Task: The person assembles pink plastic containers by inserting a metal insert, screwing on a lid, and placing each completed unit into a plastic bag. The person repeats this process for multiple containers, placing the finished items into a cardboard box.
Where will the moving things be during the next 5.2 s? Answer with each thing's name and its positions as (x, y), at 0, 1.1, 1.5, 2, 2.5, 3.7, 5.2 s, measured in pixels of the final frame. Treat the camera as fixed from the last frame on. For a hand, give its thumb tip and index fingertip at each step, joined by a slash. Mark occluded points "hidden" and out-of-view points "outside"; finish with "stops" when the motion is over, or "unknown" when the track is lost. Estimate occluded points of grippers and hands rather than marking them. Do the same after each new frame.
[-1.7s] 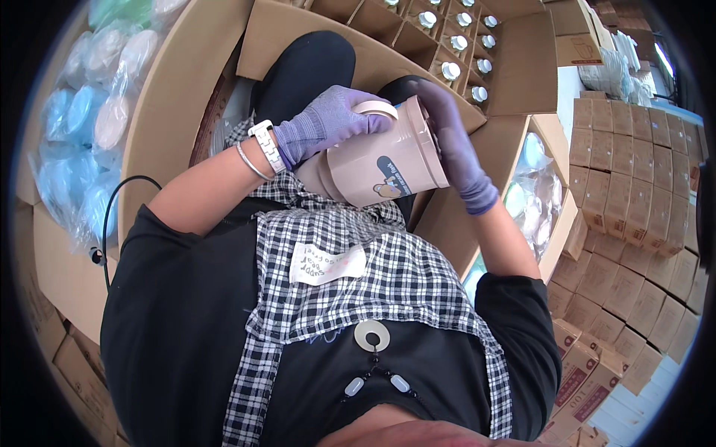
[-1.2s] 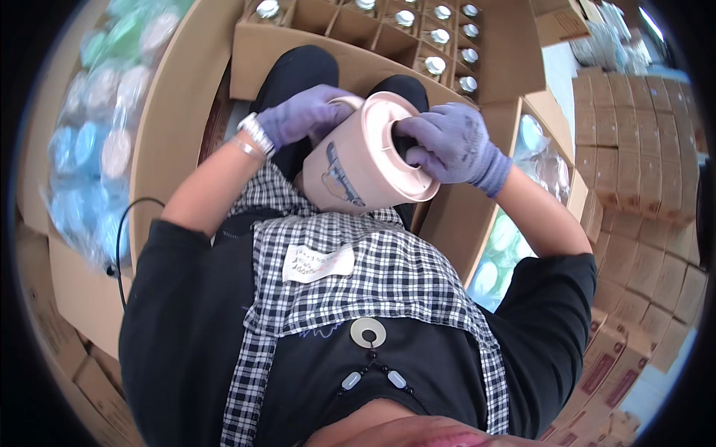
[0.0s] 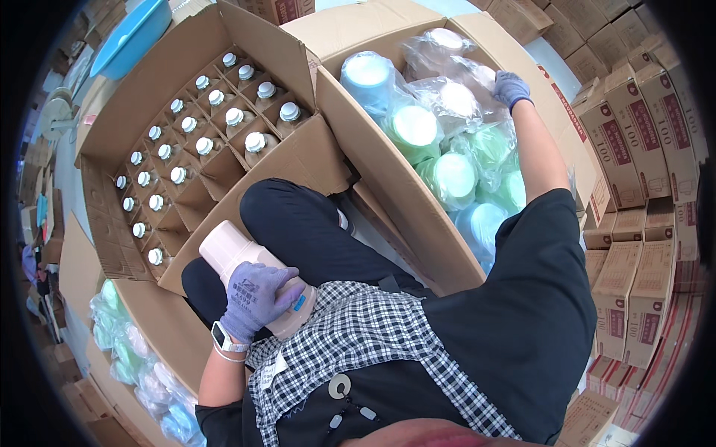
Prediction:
pink thermos jug: (255, 276) (270, 270) (270, 270) (266, 259) (243, 253) (296, 227) hidden
clear plastic bag: (481, 87) (183, 74) (166, 201) (213, 220) (231, 225) (295, 216) hidden
pink thermos jug: (479, 89) (479, 89) (479, 89) (479, 89) (479, 89) (479, 89) (447, 18)
pink cup cap: (486, 78) (486, 78) (486, 78) (486, 78) (486, 78) (486, 78) outside
left hand: (301, 288)/(294, 275) (214, 172)/(132, 144) (139, 201)/(136, 196) (229, 252)/(225, 260) (272, 283)/(264, 274) (303, 309)/(274, 272) (208, 253)/(200, 234)

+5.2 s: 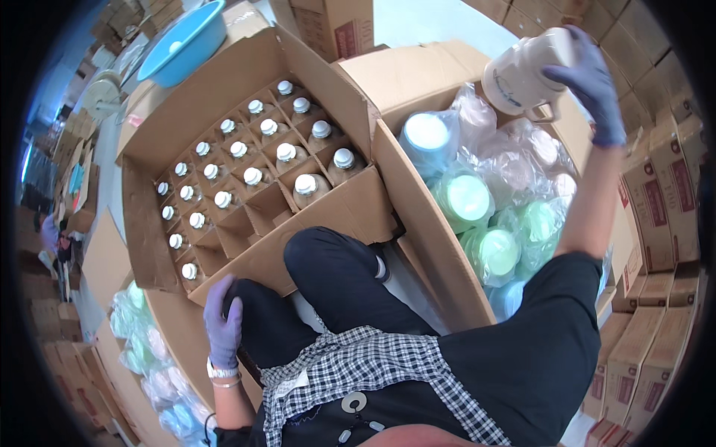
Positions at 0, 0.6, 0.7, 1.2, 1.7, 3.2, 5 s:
pink thermos jug: (524, 76) (196, 318) (187, 326) (174, 331) (205, 304) (275, 340) (239, 382)
pink cup cap: (556, 54) (291, 245) (262, 232) (295, 194) (291, 202) stops
pink base lid with black center: (494, 87) (174, 308) (170, 341) (151, 367) (178, 312) (209, 211) (209, 211)
silver thermos liner with white cap: (190, 272) (190, 272) (190, 272) (190, 272) (190, 272) (269, 375) (285, 329)
left hand: (239, 296)/(234, 274) (186, 313)/(182, 290) (169, 332)/(172, 314) (169, 374)/(158, 358) (176, 314)/(184, 292) (269, 365)/(218, 319) (274, 349)/(245, 306)
right hand: (548, 72)/(565, 33) (292, 266)/(274, 200) (277, 256)/(238, 220) (242, 218)/(247, 211) (256, 286)/(254, 219) (301, 259)/(292, 234) (256, 408)/(189, 388)

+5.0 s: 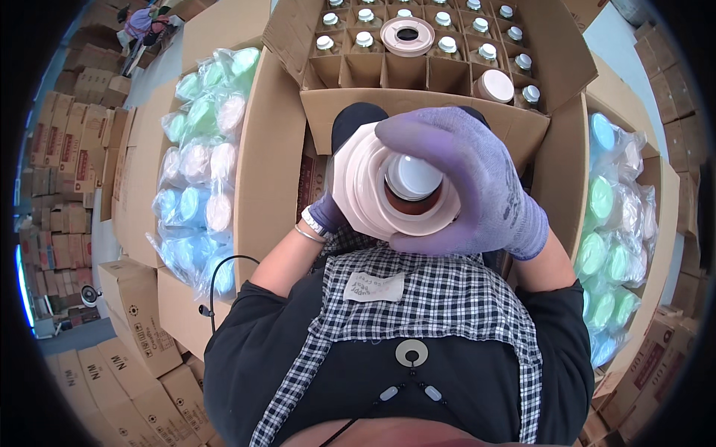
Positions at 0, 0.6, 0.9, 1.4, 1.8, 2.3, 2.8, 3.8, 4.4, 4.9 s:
pink thermos jug: (392, 182) (396, 182) (395, 180) (383, 162) (386, 170) (378, 170) (375, 165) (318, 99) (416, 184) (416, 184)
pink base lid with black center: (407, 36) (407, 36) (407, 36) (407, 36) (407, 36) (407, 36) (407, 36) (407, 36) (437, 56) (390, 56)
silver thermos liner with white cap: (412, 179) hidden hidden hidden hidden hidden hidden (373, 80) (417, 160) (417, 160)
right hand: (393, 225)/(380, 128) (399, 226)/(386, 113) (401, 232)/(386, 112) (387, 198)/(384, 92) (387, 216)/(369, 117) (383, 220)/(359, 115) (381, 192)/(371, 113) (432, 59)/(442, 26) (462, 55)/(453, 37) (414, 87)/(414, 30)

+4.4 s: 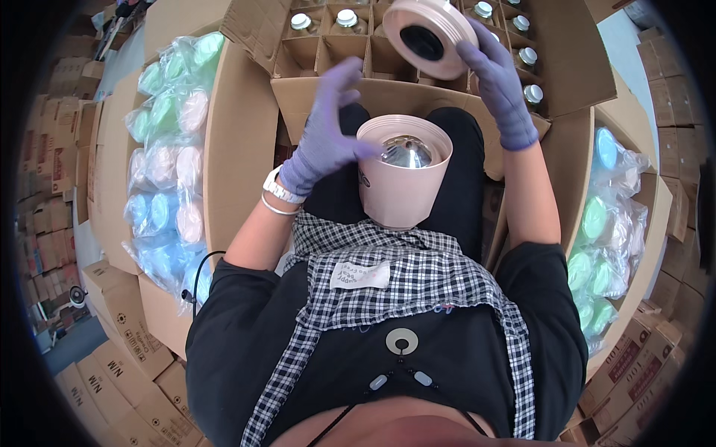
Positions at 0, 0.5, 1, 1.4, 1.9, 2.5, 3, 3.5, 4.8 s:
pink thermos jug: (403, 179) (403, 179) (403, 179) (403, 179) (398, 166) (401, 181) (412, 156) (414, 159) (393, 167)
pink base lid with black center: (428, 38) (377, 41) (374, 47) (394, 113) (410, 116) (407, 145) (418, 116) (418, 120) (400, 125)
teal spray bottle: hidden hidden hidden (61, 323) (61, 323) (61, 323) (61, 323) (60, 271) outside
left hand: (383, 152)/(356, 71) (356, 74)/(369, 43) (395, 111)/(361, 50) (385, 151)/(390, 101) (413, 123)/(419, 103) (421, 162)/(416, 139) (66, 275)/(79, 304) (60, 258)/(61, 260) (379, 156)/(393, 123)
right hand: (457, 40)/(448, 18) (401, 76)/(408, 14) (390, 70)/(405, 20) (462, 107)/(460, 65) (433, 129)/(431, 104) (431, 124)/(419, 130) (446, 102)/(431, 109) (452, 114)/(439, 113) (426, 152)/(423, 136)

